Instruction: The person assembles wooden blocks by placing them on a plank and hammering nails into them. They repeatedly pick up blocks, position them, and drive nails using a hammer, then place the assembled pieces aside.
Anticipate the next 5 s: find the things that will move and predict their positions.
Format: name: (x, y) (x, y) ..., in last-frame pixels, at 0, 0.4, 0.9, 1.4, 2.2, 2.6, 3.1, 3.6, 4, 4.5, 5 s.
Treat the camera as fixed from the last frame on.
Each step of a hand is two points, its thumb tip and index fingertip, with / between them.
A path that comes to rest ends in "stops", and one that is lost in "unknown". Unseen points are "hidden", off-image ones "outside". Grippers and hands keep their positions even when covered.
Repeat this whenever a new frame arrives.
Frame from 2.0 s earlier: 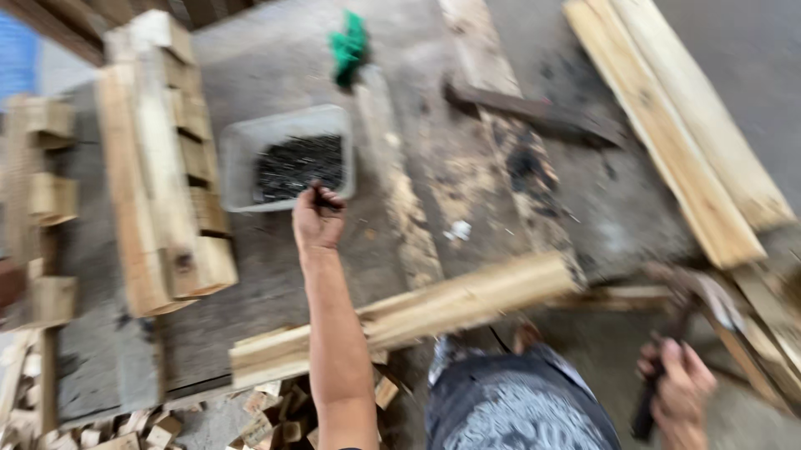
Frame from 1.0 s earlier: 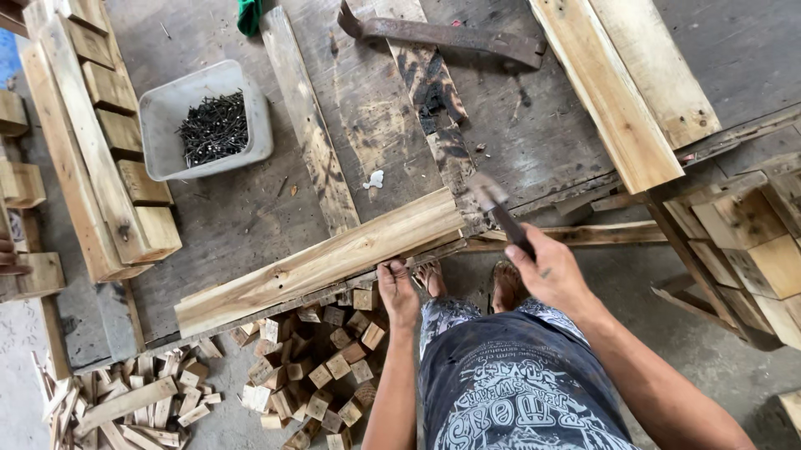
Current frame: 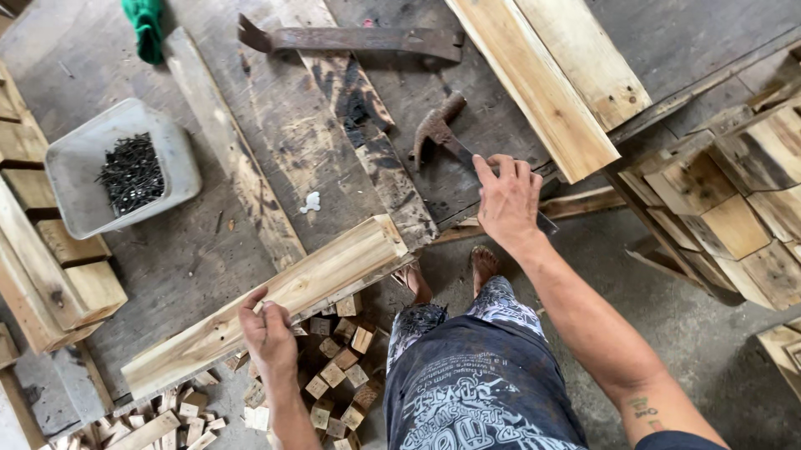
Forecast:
claw hammer: (466, 156) (472, 161) (541, 252) (622, 253) (562, 277) (581, 252) (556, 240) (557, 241) (495, 208) (431, 199) (477, 211)
long pale wooden plank: (265, 306) (270, 305) (276, 297) (271, 301) (226, 273) stops
wooden block with nail holes: hidden hidden (388, 241) (388, 241) (388, 241) (383, 213) (370, 208) (369, 235) (360, 215) (360, 212) (349, 216)
left hand: (274, 302)/(265, 288) (319, 239)/(316, 230) (343, 243)/(345, 230) (325, 235)/(329, 222) (334, 234)/(333, 217) (389, 192)/(368, 185) (334, 209)/(334, 217) (399, 251)/(332, 226) (391, 228)/(335, 210) (394, 222)/(338, 204) (373, 213)/(340, 209)
right hand: (489, 198)/(481, 158) (487, 190)/(493, 166) (513, 275)/(516, 268) (593, 281)/(600, 272) (551, 303)/(556, 295) (574, 279)/(580, 268) (550, 264)/(554, 256) (548, 265)/(553, 255) (480, 257)/(492, 233) (442, 230)/(442, 197) (478, 252)/(484, 231)

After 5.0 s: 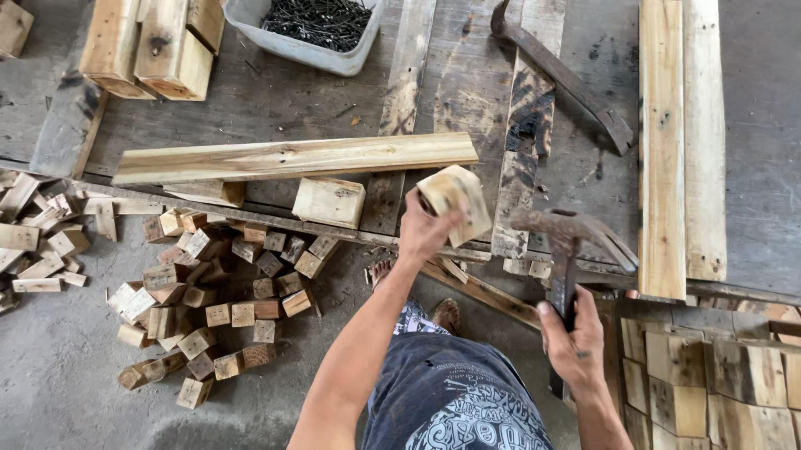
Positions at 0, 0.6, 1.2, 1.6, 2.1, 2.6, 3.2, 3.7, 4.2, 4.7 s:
claw hammer: (563, 275) (567, 358) (587, 307) (582, 297) (576, 298) (572, 298) (570, 295) (569, 292) (569, 294) (567, 298)
long pale wooden plank: (295, 157) (295, 157) (295, 157) (332, 180) (333, 205) (345, 199) stops
wooden block with nail holes: (456, 204) (444, 219) (471, 230) (471, 230) hidden hidden hidden hidden hidden hidden
handful of dark nails: hidden hidden hidden hidden hidden (415, 224) (407, 201) (395, 159) (407, 154) (424, 143)
left hand: (462, 216)/(427, 193) (439, 210)/(419, 182) (399, 189)/(378, 132) (377, 227)/(390, 162) (383, 246)/(389, 179) (418, 211)/(419, 202) (407, 203)/(411, 190) (403, 143)/(402, 133) (413, 159)/(419, 148) (431, 165)/(433, 155)
right hand: (541, 304)/(553, 292) (548, 375)/(556, 366) (565, 322)/(572, 321) (560, 304)/(573, 299) (552, 304)/(566, 298) (551, 304)/(560, 300) (549, 302)/(557, 295) stops

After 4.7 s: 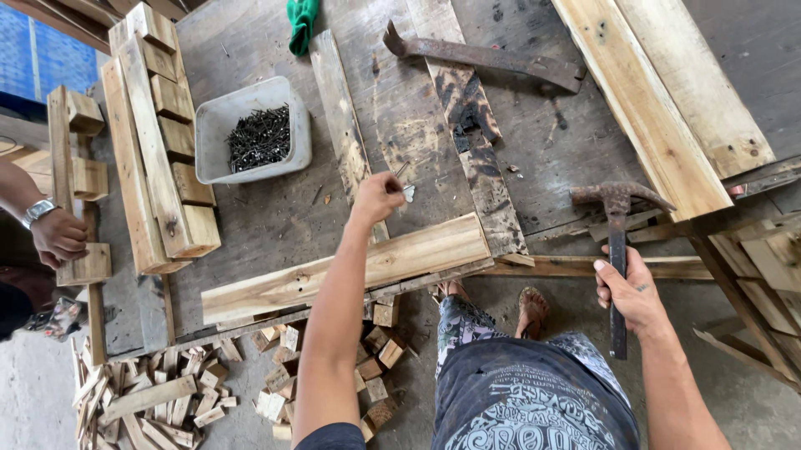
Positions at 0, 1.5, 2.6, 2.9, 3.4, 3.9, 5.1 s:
claw hammer: (617, 247) (495, 203) (481, 210) (493, 204) (591, 230) (541, 266) (551, 321)
long pale wooden plank: (344, 271) (348, 269) (339, 277) (338, 274) (333, 278) (333, 279) (338, 288)
handful of dark nails: (394, 181) (423, 217) (426, 226) (452, 246) (459, 253) (460, 257) hidden
left hand: (410, 196)/(409, 186) (428, 222)/(423, 214) (438, 232)/(433, 223) (470, 245)/(469, 236) (470, 251)/(474, 242) (468, 259)/(474, 248) (435, 297)/(424, 239)
right hand: (598, 263)/(602, 249) (482, 259)/(492, 206) (494, 258)/(494, 213) (495, 250)/(496, 213) (578, 283)/(590, 259) (554, 301)/(555, 255) (550, 342)/(544, 322)

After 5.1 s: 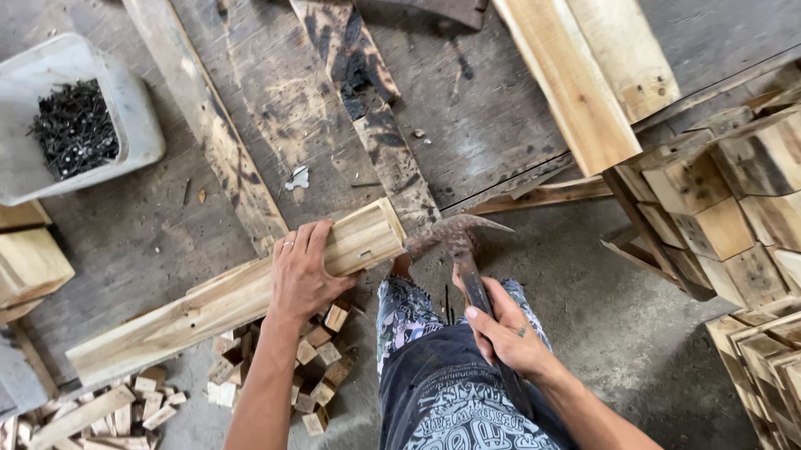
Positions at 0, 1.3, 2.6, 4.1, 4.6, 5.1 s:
claw hammer: (473, 288) (621, 267) (635, 222) hidden (252, 144) (210, 185)
long pale wooden plank: (240, 295) (229, 286) (228, 280) (197, 304) (197, 304) (122, 344)
handful of dark nails: hidden hidden hidden (255, 194) (167, 407) (140, 349)
left hand: (355, 280)/(329, 222) (388, 251)/(349, 197) (392, 247)/(353, 192) (263, 204)/(264, 184) (158, 396)/(162, 389) (118, 345)/(116, 338)
right hand: (474, 311)/(467, 289) (529, 246)/(527, 236) (563, 254)/(569, 222) unknown

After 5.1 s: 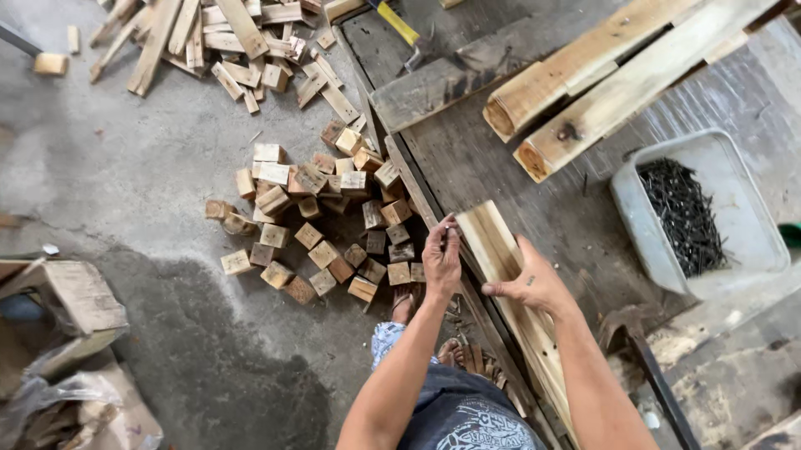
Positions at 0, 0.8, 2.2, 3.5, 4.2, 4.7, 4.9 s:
long pale wooden plank: (536, 325) (512, 302) (512, 313) (521, 321) (531, 347) (540, 349) (539, 349)
handful of dark nails: (446, 238) (445, 230) (439, 237) (436, 226) (468, 227) stops
left hand: (453, 221)/(456, 214) (457, 227)/(459, 221) (446, 236)/(451, 227) (446, 227)/(449, 219) (470, 230)/(473, 221) stops
right hand: (484, 291)/(520, 237) (483, 299)/(514, 239) (485, 300)/(518, 235) (484, 308)/(518, 237) (466, 291)/(495, 220) (596, 297)/(608, 282) (615, 358)/(647, 340)

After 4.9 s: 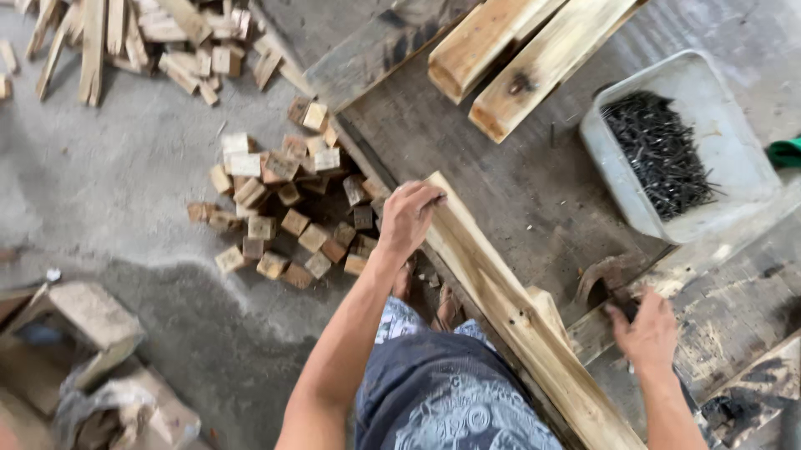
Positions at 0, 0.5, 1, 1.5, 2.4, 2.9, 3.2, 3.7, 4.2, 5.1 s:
claw hammer: (632, 312) (572, 256) (564, 255) (516, 285) (531, 295) (536, 297) (538, 297) (559, 283) (586, 269) (531, 224)
long pale wooden plank: (519, 319) (516, 309) (513, 304) (501, 294) (501, 302) (499, 293) (495, 290) (503, 293) (510, 295) (521, 291)
left hand: (434, 199)/(441, 194) (449, 200)/(449, 192) (449, 205)/(453, 199) (426, 183)/(435, 171) (461, 263)/(414, 204) (456, 267)/(417, 200) (454, 235)/(418, 197) (451, 229)/(417, 198) stops
right hand: (606, 308)/(637, 285) (573, 267)/(575, 265) (523, 249)/(528, 247) (506, 293)/(521, 303) (519, 306)/(534, 306) (526, 314)/(541, 296) (524, 313)/(535, 304) (539, 305)/(554, 292) (550, 274)/(559, 263) (507, 253)/(524, 225)

